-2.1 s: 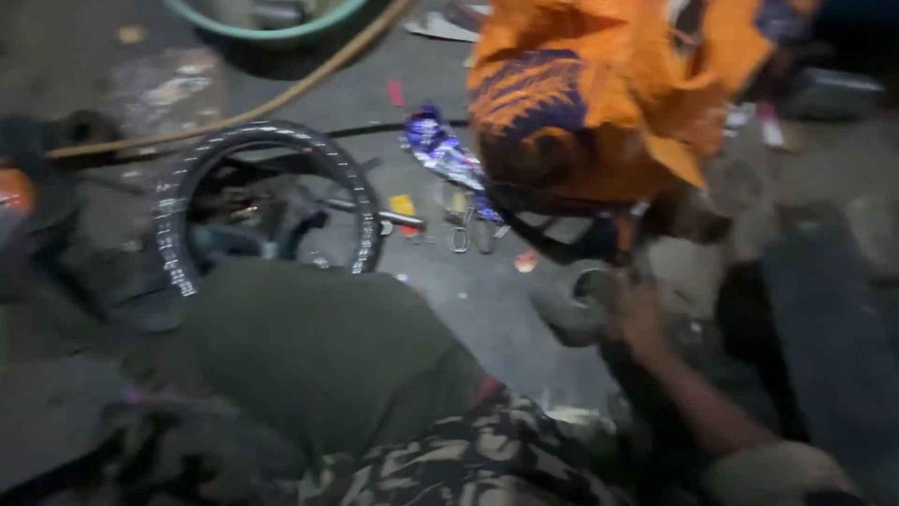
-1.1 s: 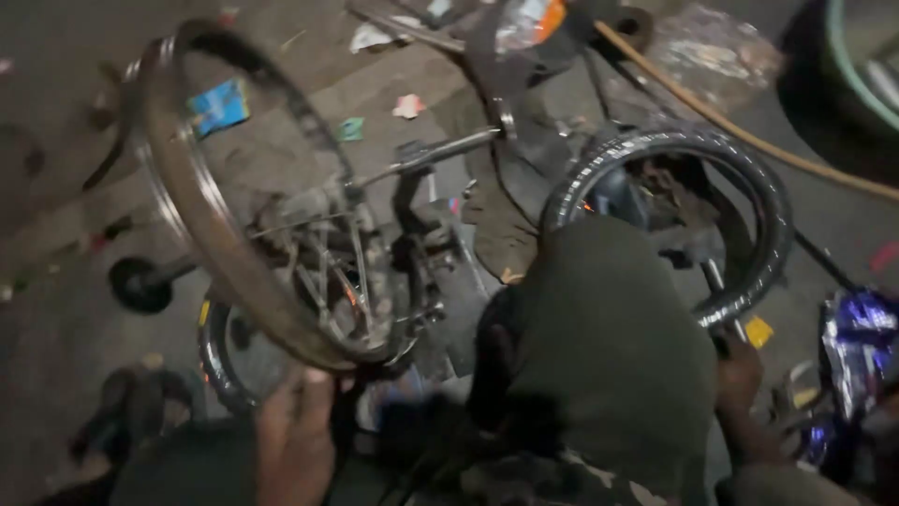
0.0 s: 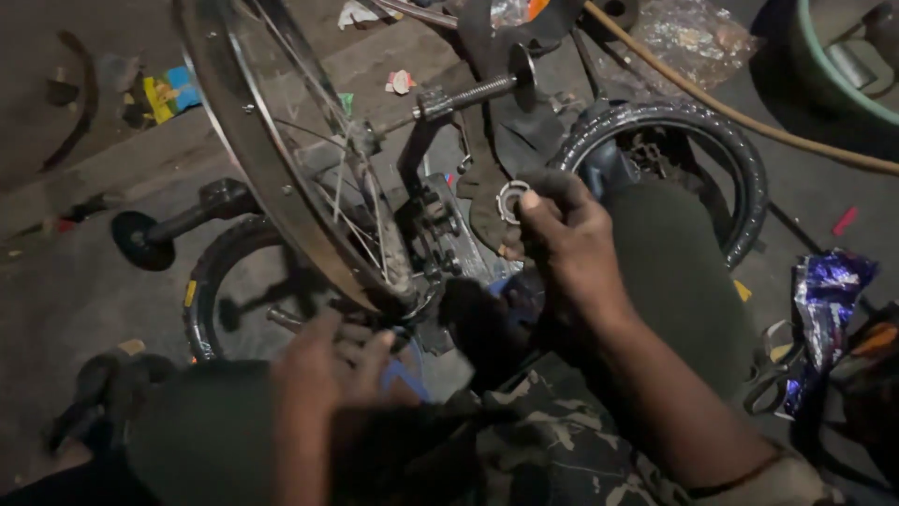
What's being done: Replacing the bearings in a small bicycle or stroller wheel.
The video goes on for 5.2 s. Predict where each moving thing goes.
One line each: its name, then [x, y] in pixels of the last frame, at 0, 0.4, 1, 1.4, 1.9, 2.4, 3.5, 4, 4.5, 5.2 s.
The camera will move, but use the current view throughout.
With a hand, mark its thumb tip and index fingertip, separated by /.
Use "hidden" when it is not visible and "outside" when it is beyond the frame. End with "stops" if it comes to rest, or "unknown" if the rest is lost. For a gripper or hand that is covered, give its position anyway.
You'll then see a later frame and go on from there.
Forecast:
small spoked metal wheel rim: [295, 141] [283, 140] [296, 142] [272, 154] [276, 140] [291, 148] [295, 168] [293, 173] [307, 176] [260, 180]
round silver spoke key: [514, 202] [514, 200] [510, 202] [509, 209] [510, 209] [509, 211] [490, 242] [509, 241] [516, 244] [383, 275]
left hand: [383, 332]/[354, 327] [341, 282]/[333, 266] [269, 216]/[250, 221] [381, 339]/[358, 327] [360, 324]/[344, 314] [306, 292]/[277, 277] [364, 267]/[366, 264] [356, 285]/[356, 276] [367, 289]/[360, 266] [354, 289]/[356, 274]
right hand: [527, 196]/[525, 181] [526, 194]/[521, 178] [521, 196]/[516, 182] [521, 200]/[512, 185] [520, 202]/[509, 186] [517, 204]/[509, 188] [499, 222]/[483, 214] [506, 245]/[491, 250] [515, 246]/[492, 240] [388, 264]/[388, 242]

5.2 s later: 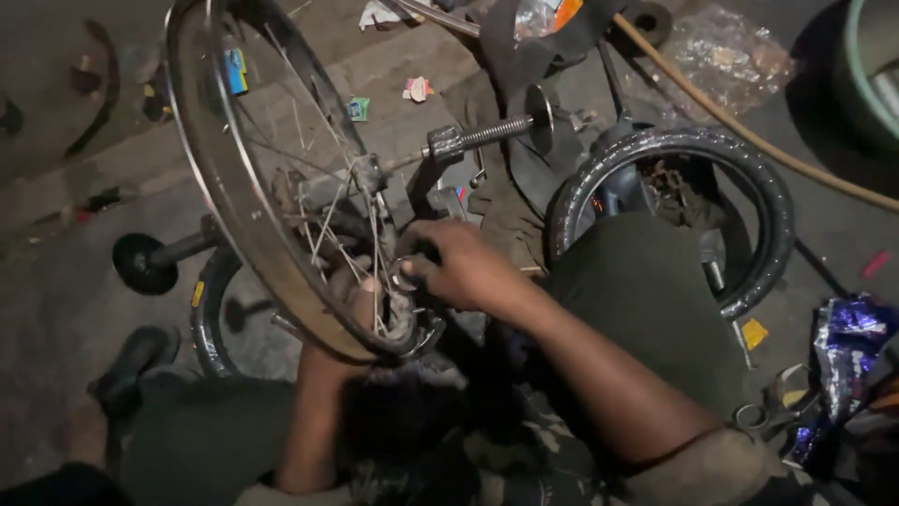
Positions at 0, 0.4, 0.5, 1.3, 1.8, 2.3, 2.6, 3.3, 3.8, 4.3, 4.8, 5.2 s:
small spoked metal wheel rim: [292, 171] [290, 175] [286, 170] [292, 170] [289, 170] [297, 180] [295, 193] [285, 195] [286, 196] [291, 188] stops
round silver spoke key: [403, 274] [401, 279] [402, 277] [398, 321] [376, 313] [385, 327] [392, 336] [397, 328] [337, 308] [390, 326] [372, 334] [371, 341]
left hand: [374, 284]/[378, 269] [375, 285]/[384, 265] [374, 283]/[383, 264] [356, 273]/[382, 271] [366, 301]/[374, 289] [390, 324]/[386, 302] [386, 328]/[393, 300] [396, 326]/[393, 295] [326, 324]/[320, 315] [377, 325]/[378, 318] [342, 340]/[349, 318] [353, 328]/[349, 298]
right hand: [410, 264]/[411, 242] [400, 278]/[397, 259] [402, 273]/[400, 250] [393, 306]/[390, 260] [398, 297]/[396, 239] [401, 293]/[397, 282] [400, 294]/[399, 272] [398, 291]/[399, 266] [404, 273]/[406, 249] [396, 273]/[403, 227] [400, 258]/[404, 241] [403, 257]/[404, 241]

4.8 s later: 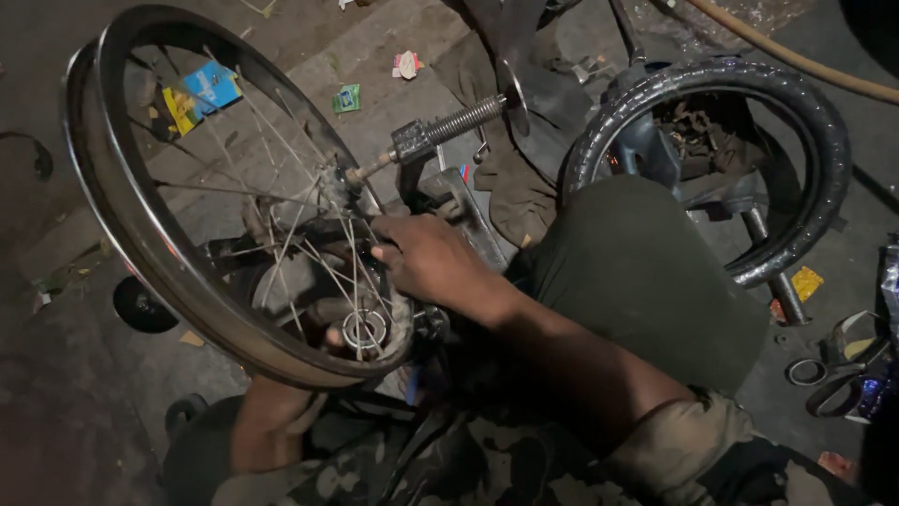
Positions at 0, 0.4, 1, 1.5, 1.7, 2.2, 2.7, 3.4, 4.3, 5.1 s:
small spoked metal wheel rim: [242, 197] [237, 197] [230, 199] [243, 204] [237, 212] [244, 208] [245, 200] [261, 197] [245, 203] [252, 189]
round silver spoke key: [364, 329] [360, 337] [360, 342] [380, 337] [366, 343] [379, 332] [383, 308] [384, 317] [373, 320] [374, 324]
left hand: [333, 340]/[339, 317] [338, 329]/[334, 297] [312, 351]/[324, 320] [377, 317]/[364, 305] [348, 344]/[360, 313] [399, 316]/[395, 307] [365, 305]/[361, 301] [381, 316]/[375, 299] [367, 324]/[359, 311] [354, 338]/[346, 324]
right hand: [373, 252]/[375, 233] [373, 251]/[373, 234] [376, 256]/[375, 239] [377, 254]/[376, 235] [375, 262]/[374, 241] [380, 251]/[378, 231] [393, 301]/[382, 256] [369, 274]/[379, 234] [371, 264]/[373, 221] [375, 260]/[379, 216]

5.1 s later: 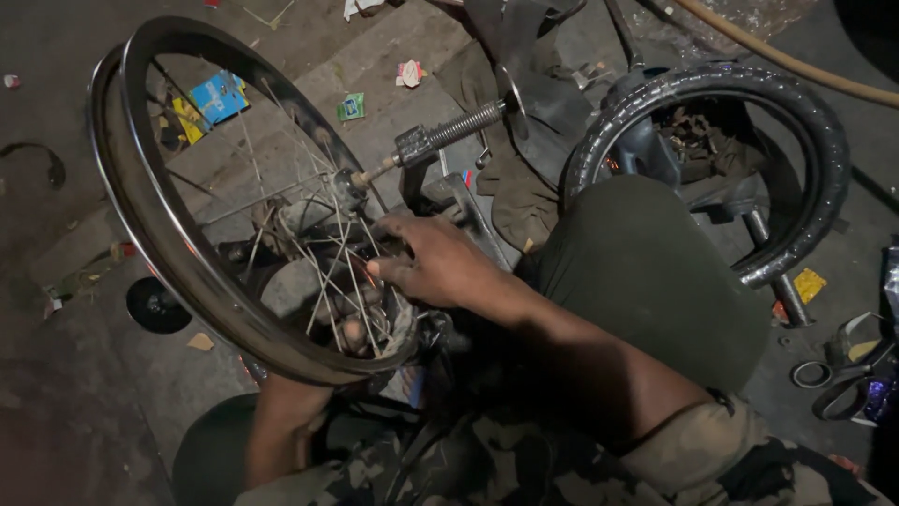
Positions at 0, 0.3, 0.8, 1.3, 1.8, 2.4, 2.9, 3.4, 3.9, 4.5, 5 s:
small spoked metal wheel rim: [253, 201] [252, 202] [249, 207] [252, 209] [255, 212] [251, 209] [258, 206] [253, 209] [247, 215] [240, 219] [238, 217]
round silver spoke key: [374, 332] [376, 336] [375, 338] [369, 333] [375, 334] [377, 340] [369, 339] [361, 338] [352, 337] [361, 347] [363, 346]
left hand: [354, 346]/[347, 332] [361, 330]/[366, 307] [372, 331]/[366, 289] [384, 326]/[376, 289] [386, 330]/[379, 307] [378, 329]/[366, 309] [379, 351]/[358, 332] [371, 363]/[364, 335] [348, 348]/[324, 320] [364, 340]/[349, 305] [342, 353]/[337, 315]
right hand: [374, 269]/[378, 226] [375, 267]/[379, 223] [372, 271]/[377, 225] [372, 281]/[379, 231] [373, 280]/[375, 238] [373, 279]/[379, 230] [376, 292]/[378, 227] [373, 289]/[368, 228] [372, 306]/[382, 219] stops

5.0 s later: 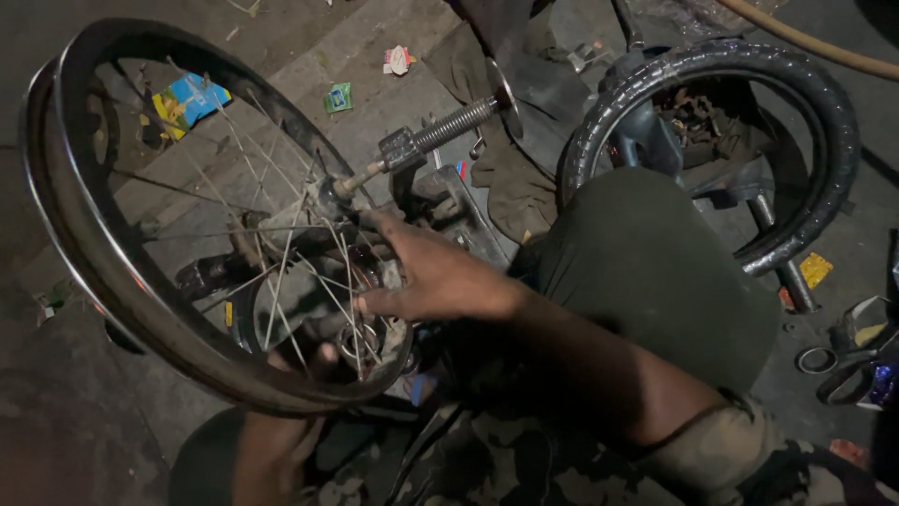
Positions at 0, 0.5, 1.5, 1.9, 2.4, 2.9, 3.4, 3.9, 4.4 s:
small spoked metal wheel rim: [219, 216] [221, 213] [408, 152] hidden hidden hidden [340, 84] [324, 138] [264, 145]
round silver spoke key: [357, 344] [370, 342] hidden hidden hidden hidden [324, 278] [359, 275] [393, 272]
left hand: [335, 353]/[329, 314] [355, 340]/[361, 320] outside outside outside outside [288, 242]/[309, 239] [365, 243]/[369, 237] [368, 260]/[367, 253]
right hand: [359, 311]/[366, 210] [366, 307]/[373, 208] [499, 204]/[468, 180] [479, 200]/[456, 177] [507, 231]/[502, 217] [429, 201]/[441, 203] [394, 204]/[412, 215] [411, 225]/[400, 203] [375, 240]/[376, 197]

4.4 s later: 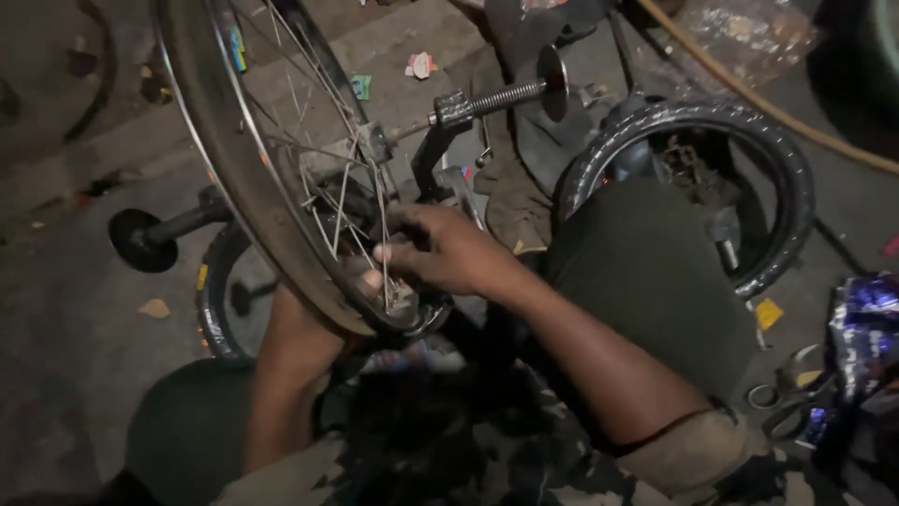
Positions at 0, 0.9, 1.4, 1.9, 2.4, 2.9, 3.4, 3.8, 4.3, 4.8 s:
small spoked metal wheel rim: [288, 148] [258, 156] [260, 165] [256, 159] [267, 159] [274, 157] [275, 151] [269, 150] [288, 145] [285, 133]
round silver spoke key: [393, 292] [326, 303] [362, 326] [362, 331] [386, 323] [376, 321] [371, 316] [384, 321] [369, 314] hidden
left hand: [372, 277]/[370, 268] [305, 331]/[281, 323] [349, 321]/[344, 323] [340, 329]/[340, 328] [398, 299]/[373, 264] [376, 310]/[370, 269] [354, 336]/[372, 319] [396, 297]/[378, 256] [316, 331]/[320, 308] [368, 299]/[370, 271]
right hand: [381, 258]/[387, 214] [380, 257]/[383, 227] [394, 247]/[393, 218] [392, 244]/[391, 214] [391, 244]/[393, 215] [388, 244]/[389, 217] [395, 245]/[398, 215] [394, 247]/[392, 219] [395, 246]/[398, 214] [395, 237]/[397, 204]

